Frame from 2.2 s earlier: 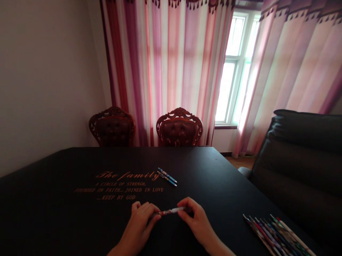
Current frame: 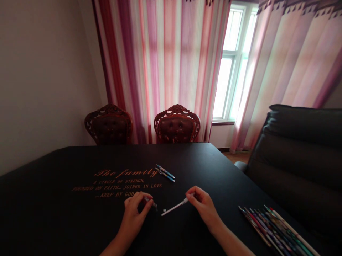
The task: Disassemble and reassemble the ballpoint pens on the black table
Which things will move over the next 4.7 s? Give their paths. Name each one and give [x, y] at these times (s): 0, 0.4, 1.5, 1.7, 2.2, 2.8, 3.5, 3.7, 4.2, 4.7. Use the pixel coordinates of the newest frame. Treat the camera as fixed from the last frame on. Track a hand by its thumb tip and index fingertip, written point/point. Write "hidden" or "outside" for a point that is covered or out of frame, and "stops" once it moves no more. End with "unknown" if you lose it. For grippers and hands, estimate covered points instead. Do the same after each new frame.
red patterned pen barrel: [150, 203] [149, 199] [150, 200] [149, 201] [150, 202] [144, 195] [149, 198] [151, 197] [150, 200] [148, 194]
white pen grip section: [189, 198] [188, 200] [186, 202] [186, 198] [181, 209] stops
white ink refill: [174, 208] [172, 209] [164, 218] stops
small pen click plunger: [157, 209] [157, 209] [157, 209] [157, 209] [157, 209] [157, 209] [157, 188] [156, 190] hidden hidden
small white pen cam: [165, 210] [165, 210] [165, 210] [165, 210] [165, 210] [165, 210] [165, 210] [165, 210] [165, 210] [161, 204]
left hand: [153, 201]/[153, 201] [148, 201]/[147, 202] [159, 220]/[158, 215] [148, 201]/[150, 200] [145, 205]/[147, 203] [142, 197]/[145, 194] [148, 201]/[151, 202] [148, 201]/[151, 203] [149, 202]/[152, 205] [148, 199]/[151, 201]
right hand: [187, 194]/[187, 197] [186, 197]/[186, 200] [190, 201]/[188, 202] [191, 199]/[190, 200] [190, 198]/[188, 200] [170, 204]/[169, 206] [161, 187]/[160, 187] [159, 190]/[158, 190] [158, 193]/[153, 193] [164, 209]/[161, 210]

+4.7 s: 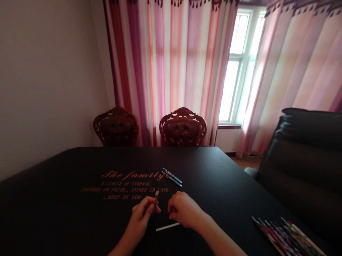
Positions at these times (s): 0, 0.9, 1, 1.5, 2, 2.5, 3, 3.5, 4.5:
red patterned pen barrel: [156, 198] [159, 204] [159, 204] [156, 199] [154, 197] [157, 203] [156, 199] [160, 200] [166, 214]
white ink refill: [169, 226] [169, 226] [169, 226] [169, 226] [169, 218] [171, 198] [160, 188] [164, 191] [176, 207]
small white pen cam: [169, 210] [163, 196] hidden hidden hidden hidden hidden hidden hidden
small pen spring: [185, 210] [185, 210] [185, 210] [185, 210] [185, 210] [185, 210] [185, 210] [185, 207] [185, 200]
left hand: [156, 203]/[159, 206] [158, 207]/[161, 212] [158, 208]/[162, 212] [155, 203]/[158, 207] [152, 200]/[155, 203] [156, 204]/[159, 207] [156, 203]/[159, 207] [158, 206]/[160, 211] [165, 216]/[166, 224]
right hand: [173, 215]/[169, 216] [165, 196]/[164, 195] [164, 197]/[164, 197] [168, 196]/[166, 194] [172, 217]/[171, 219] [175, 197]/[174, 199] [181, 179]/[180, 181] [185, 212]/[182, 210] [189, 197]/[187, 196]

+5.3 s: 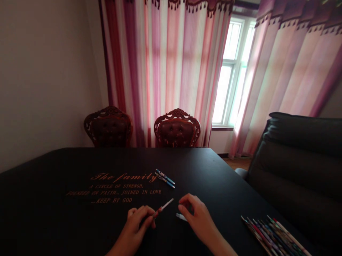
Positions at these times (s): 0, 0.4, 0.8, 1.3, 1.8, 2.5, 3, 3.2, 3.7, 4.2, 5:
red patterned pen barrel: [156, 214] [155, 212] [157, 214] [158, 217] [157, 216] [158, 218] [159, 221] [159, 222] [159, 219] stops
white pen grip section: [182, 217] [186, 202] [187, 201] [185, 202] [185, 202] [183, 206] [176, 215] stops
white ink refill: [166, 205] [165, 204] [168, 207] [170, 209] [170, 210] [170, 212] hidden hidden hidden hidden hidden
right hand: [180, 206]/[179, 206] [188, 204]/[187, 205] [189, 202]/[187, 202] [188, 204]/[185, 203] [188, 204]/[186, 203] [187, 206]/[183, 207] [179, 215]/[177, 215] [177, 217]/[176, 217] [178, 213]/[178, 218] [177, 214]/[180, 224] [176, 218]/[177, 216]

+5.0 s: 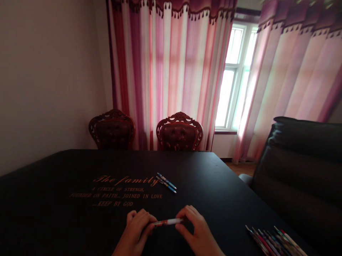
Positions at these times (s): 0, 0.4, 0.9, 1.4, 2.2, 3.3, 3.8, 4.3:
red patterned pen barrel: [159, 223] [160, 224] [160, 214] [159, 219] [161, 217] [159, 216] [159, 219] [159, 219]
white pen grip section: [175, 221] [174, 224] [177, 215] [178, 217] [179, 216] [177, 217] stops
left hand: [155, 226]/[158, 228] [155, 229]/[159, 228] [146, 209]/[154, 208] [148, 215]/[148, 227] [152, 214]/[153, 220] [144, 206]/[153, 210] [149, 216]/[151, 219] [149, 215]/[152, 218]
right hand: [177, 224]/[178, 223] [177, 219]/[182, 237] [180, 214]/[181, 223] [179, 216]/[181, 224] [181, 216]/[181, 221] [179, 220]/[179, 220] [179, 220]/[179, 221] [178, 221]/[179, 225]

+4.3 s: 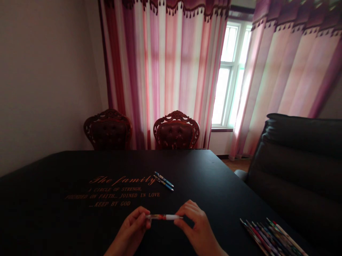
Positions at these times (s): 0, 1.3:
left hand: [146, 213]/[149, 216] [141, 206]/[150, 213]

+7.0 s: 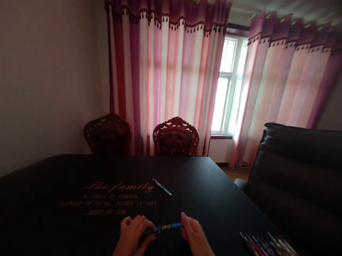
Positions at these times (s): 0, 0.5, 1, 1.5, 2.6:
blue patterned ballpoint pen: [165, 228] [163, 229] [163, 229] [166, 231] [165, 219]
right hand: [182, 213]/[183, 232] [175, 230]/[177, 229] [177, 228]/[178, 232] [180, 230]/[179, 227] [191, 217]/[192, 223]

